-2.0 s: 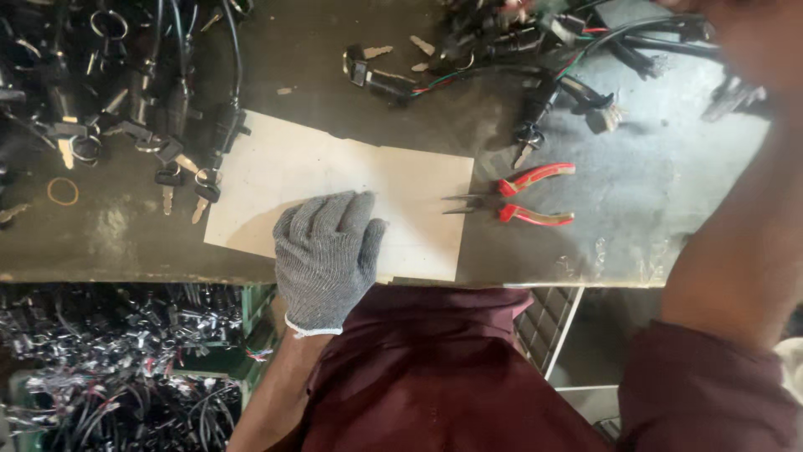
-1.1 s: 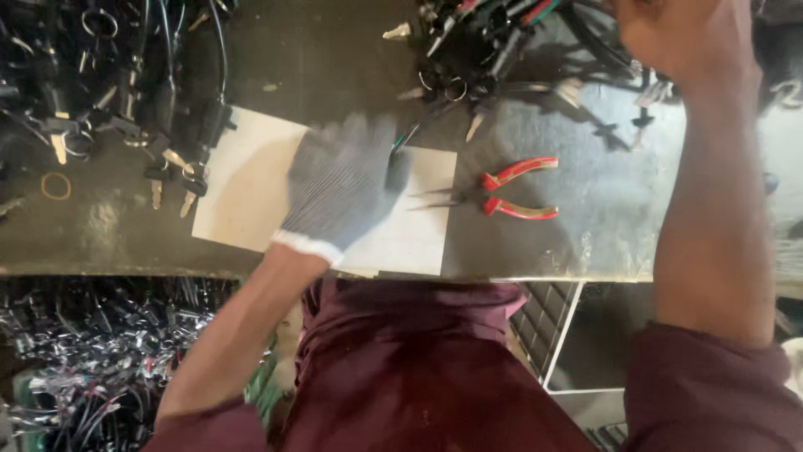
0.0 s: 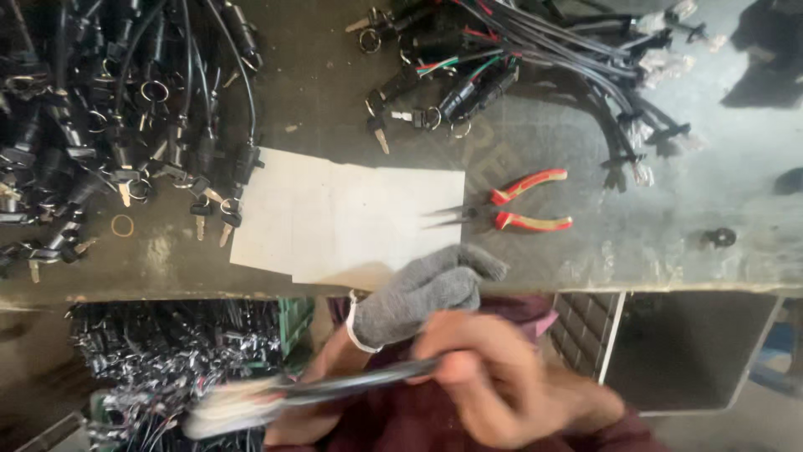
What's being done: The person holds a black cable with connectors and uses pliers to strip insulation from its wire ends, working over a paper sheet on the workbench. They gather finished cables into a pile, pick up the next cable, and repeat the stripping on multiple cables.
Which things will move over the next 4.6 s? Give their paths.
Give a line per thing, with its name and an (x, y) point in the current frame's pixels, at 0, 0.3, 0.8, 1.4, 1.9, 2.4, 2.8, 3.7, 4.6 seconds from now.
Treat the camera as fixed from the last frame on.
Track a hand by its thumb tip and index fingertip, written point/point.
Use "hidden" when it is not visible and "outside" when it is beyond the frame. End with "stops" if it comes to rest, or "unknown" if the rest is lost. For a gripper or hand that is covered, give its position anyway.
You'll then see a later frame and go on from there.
red-handled needle-nose pliers: (499, 208) (499, 208) (499, 208) (499, 208) (499, 208) (499, 208) (499, 208) (499, 208) (487, 262)
black cable with key switch: (376, 377) (377, 301) (564, 366) (411, 208) (325, 282) (349, 254) (337, 197) (397, 173) (486, 225)
left hand: (451, 270)/(463, 250) (366, 282)/(379, 263) (526, 392)/(532, 378) (410, 258)/(424, 230) (433, 287)/(419, 264) (454, 289)/(434, 248) (443, 268)/(436, 233) (444, 260)/(455, 239) (424, 278)/(443, 237)
right hand: (492, 350)/(463, 330) (403, 327)/(415, 317) (695, 338)/(674, 370) (435, 272)/(426, 220) (452, 278)/(446, 240) (459, 281)/(453, 247) (454, 269)/(440, 252) (449, 264)/(443, 239) (463, 258)/(470, 225)

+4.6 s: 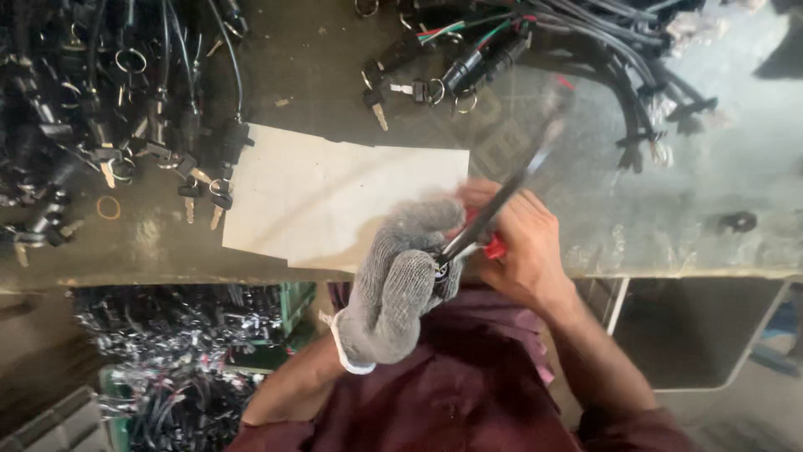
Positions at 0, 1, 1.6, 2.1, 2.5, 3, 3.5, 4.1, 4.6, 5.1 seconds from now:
red-handled needle-nose pliers: (492, 245) (478, 255) (477, 256) (463, 248) (489, 169) stops
black cable with key switch: (492, 207) (498, 159) (515, 195) (504, 156) (186, 92) (328, 147) (311, 164) (327, 159) hidden hidden
left hand: (425, 264)/(446, 220) (429, 267)/(413, 225) (451, 306)/(442, 224) (427, 259)/(407, 200) (251, 183)/(251, 140) (386, 217)/(390, 197) (379, 228)/(356, 198) (388, 223)/(380, 196) (399, 240)/(377, 189) (399, 237)/(381, 202)
right hand: (467, 241)/(474, 206) (472, 258)/(490, 241) (431, 243)/(466, 234) (443, 243)/(458, 216) (463, 158)/(492, 116) (419, 236)/(427, 219) (410, 242)/(412, 219) (402, 257)/(415, 253) (735, 41)/(733, 41) unknown

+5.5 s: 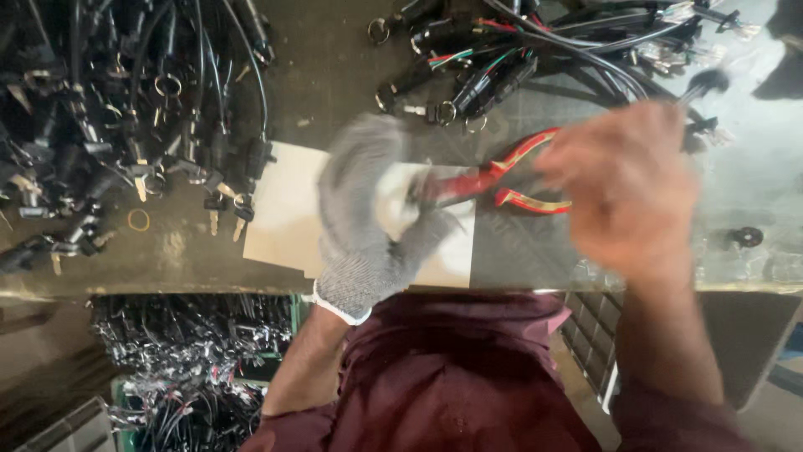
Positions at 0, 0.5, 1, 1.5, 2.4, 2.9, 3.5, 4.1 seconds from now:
black cable with key switch: (527, 157) (542, 132) (446, 295) (344, 224) (419, 201) (320, 267) (308, 296) (359, 212)
left hand: (445, 216)/(403, 154) (464, 205)/(440, 178) (453, 302)/(460, 277) (412, 293)/(427, 264) (431, 249)/(447, 227) (452, 285)/(436, 263) (449, 292)/(450, 276) (458, 275)/(457, 240)
right hand: (575, 150)/(560, 148) (558, 135)/(593, 101) (439, 328)/(431, 313) (475, 288)/(481, 256) (463, 257)/(457, 210) (476, 269)/(471, 242) (471, 281)/(463, 251) (471, 272)/(461, 243)

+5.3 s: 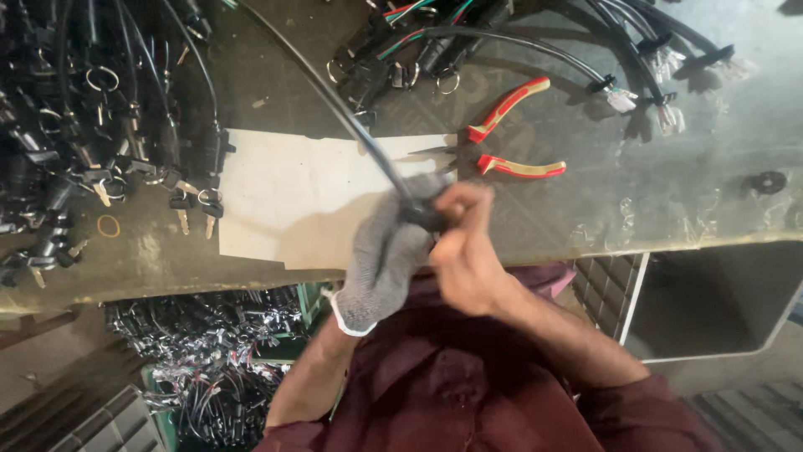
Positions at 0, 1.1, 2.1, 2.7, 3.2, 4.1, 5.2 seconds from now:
red-handled needle-nose pliers: (481, 148) (466, 236) (465, 246) (456, 250) (460, 230) (475, 173) (475, 173)
black cable with key switch: (351, 123) (493, 150) (479, 141) (551, 185) (492, 125) hidden hidden
black cable with key switch: hidden hidden hidden hidden hidden (539, 61) (390, 281)
left hand: (409, 236)/(418, 192) (410, 268)/(412, 229) (420, 259)/(390, 221) (447, 331)/(451, 247) (426, 251)/(395, 190) (418, 225)/(369, 158) (332, 253)/(348, 237)
right hand: (429, 245)/(436, 199) (443, 235)/(454, 206) (460, 244)/(471, 229) (426, 252)/(452, 231) (443, 223)/(457, 203) (588, 89)/(565, 75) (432, 289)/(427, 274)

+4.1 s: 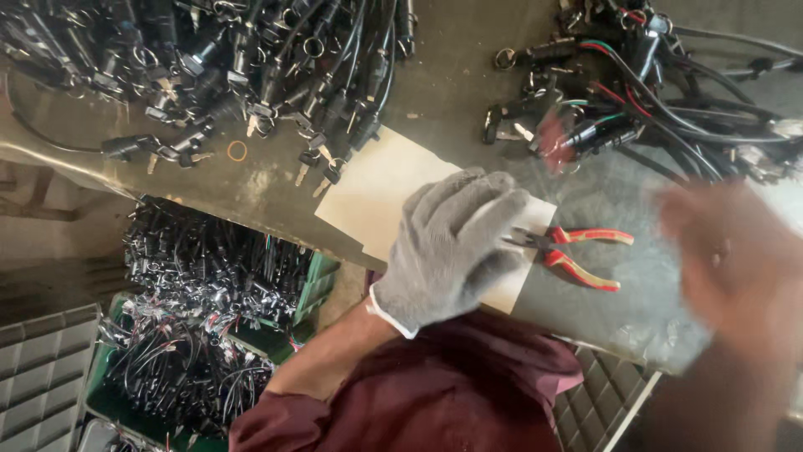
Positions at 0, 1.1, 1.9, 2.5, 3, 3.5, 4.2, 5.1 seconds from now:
black cable with key switch: (652, 188) (452, 307) (629, 413) (428, 236) (423, 222) (452, 209) (475, 224) (518, 201)
left hand: (520, 267)/(518, 198) (417, 261)/(431, 255) (558, 415)/(560, 405) (504, 277)/(499, 256) (517, 311)/(501, 280) (518, 309)/(517, 258) (515, 312)/(502, 257) (518, 292)/(535, 267)
right hand: (684, 225)/(672, 207) (483, 330)/(489, 314) outside/(744, 423) (505, 307)/(521, 282) (520, 307)/(524, 272) (517, 312)/(520, 278) (512, 307)/(499, 295) (530, 297)/(539, 269)

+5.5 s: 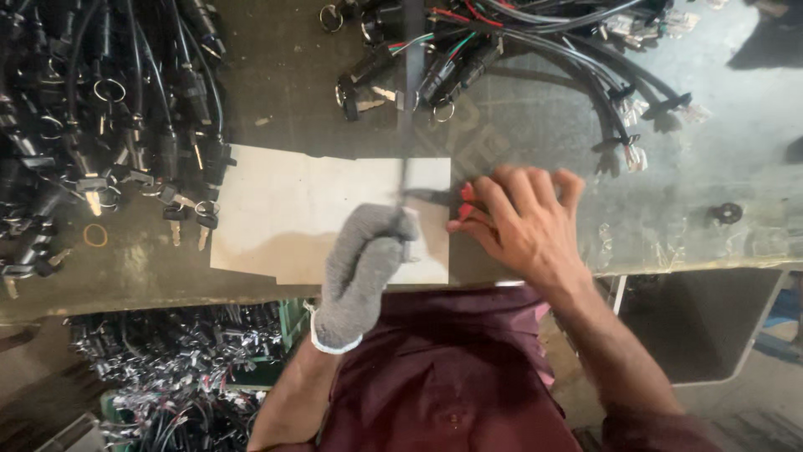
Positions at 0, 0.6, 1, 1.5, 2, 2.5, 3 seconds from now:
red-handled needle-nose pliers: (467, 201) (474, 258) (470, 258) (480, 267) (483, 266) (471, 252) (487, 176)
black cable with key switch: (406, 138) (520, 199) (474, 163) (482, 178) (529, 178) (513, 168) hidden
left hand: (393, 251)/(397, 225) (440, 323)/(444, 242) (449, 305)/(409, 221) (438, 276)/(410, 239) (457, 321)/(450, 242) (436, 272)/(417, 209) (239, 172)/(91, 133)
right hand: (455, 225)/(484, 174) (445, 250)/(470, 234) (459, 256)/(458, 229) (475, 261)/(486, 249) (442, 254)/(470, 243) (459, 253)/(464, 229) (495, 63)/(515, 11)

